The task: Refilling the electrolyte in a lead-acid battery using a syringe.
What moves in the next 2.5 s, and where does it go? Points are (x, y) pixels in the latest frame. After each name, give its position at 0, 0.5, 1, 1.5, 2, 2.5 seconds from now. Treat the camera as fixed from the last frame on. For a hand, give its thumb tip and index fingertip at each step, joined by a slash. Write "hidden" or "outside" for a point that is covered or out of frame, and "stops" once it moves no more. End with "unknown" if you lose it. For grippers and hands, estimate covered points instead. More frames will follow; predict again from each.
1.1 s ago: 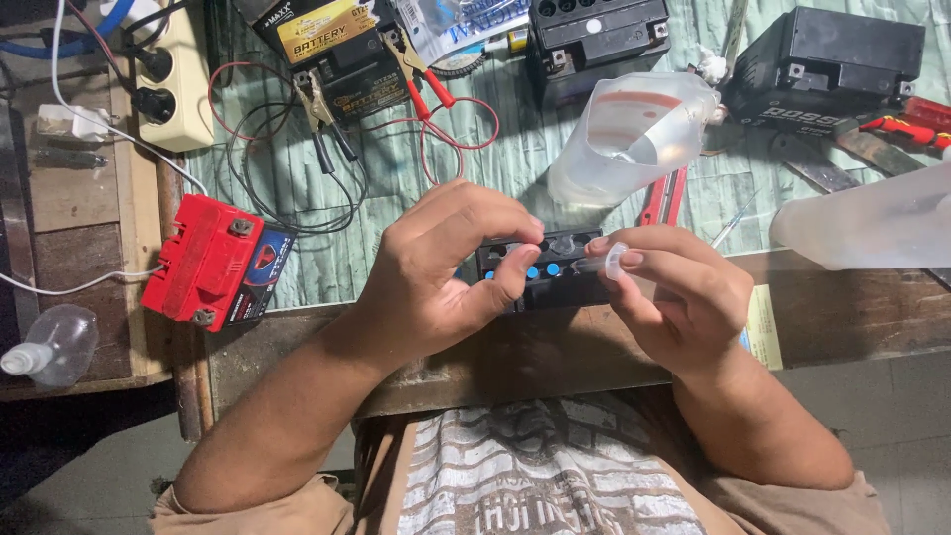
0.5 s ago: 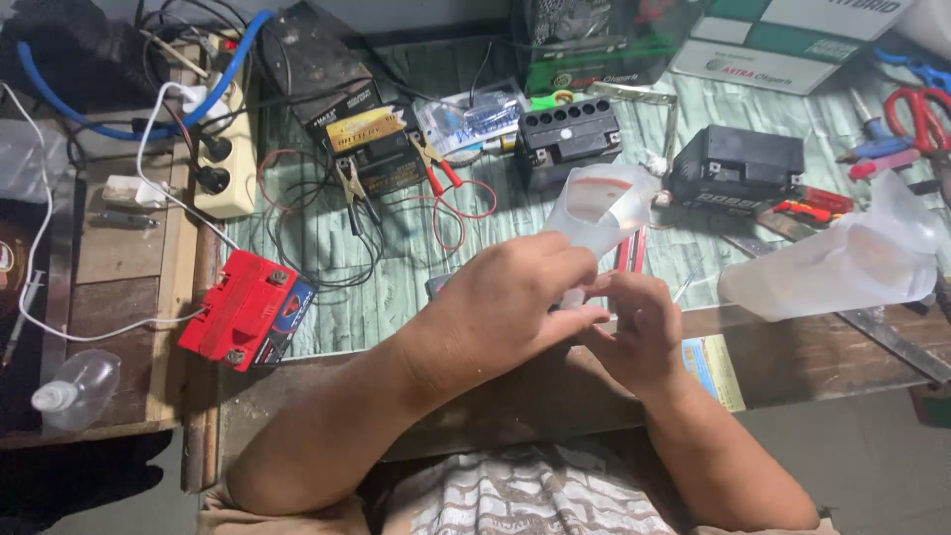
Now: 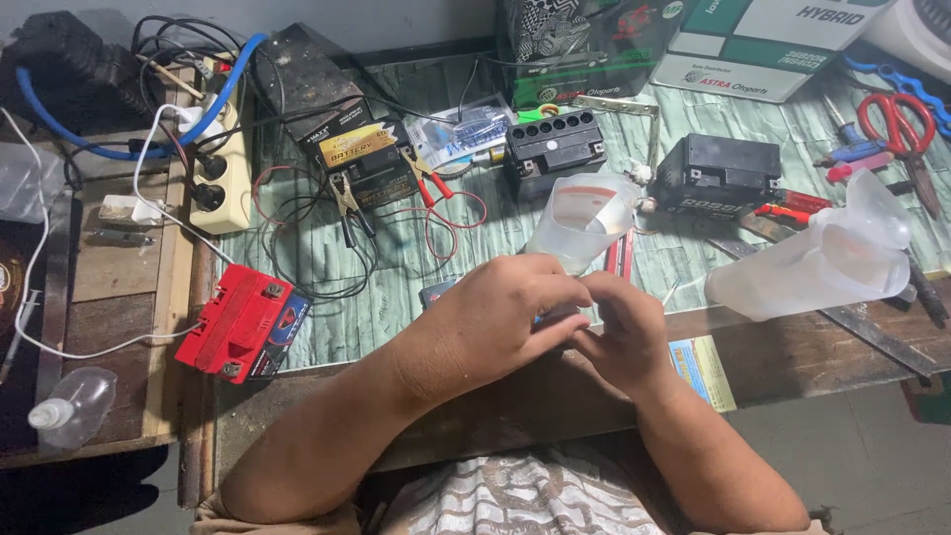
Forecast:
small clear plastic syringe: (582, 314) (570, 312) (564, 305) (577, 309) (579, 309) hidden
left hand: (578, 325)/(586, 311) (569, 325)/(585, 310) (569, 314)/(573, 305) (552, 283)/(550, 300) (581, 267)/(554, 284) (578, 257)/(554, 279)
right hand: (561, 327)/(572, 297) (557, 322)/(562, 301) (557, 317)/(561, 301) (557, 309)/(562, 305) (557, 303)/(573, 314) (560, 301)/(582, 313)

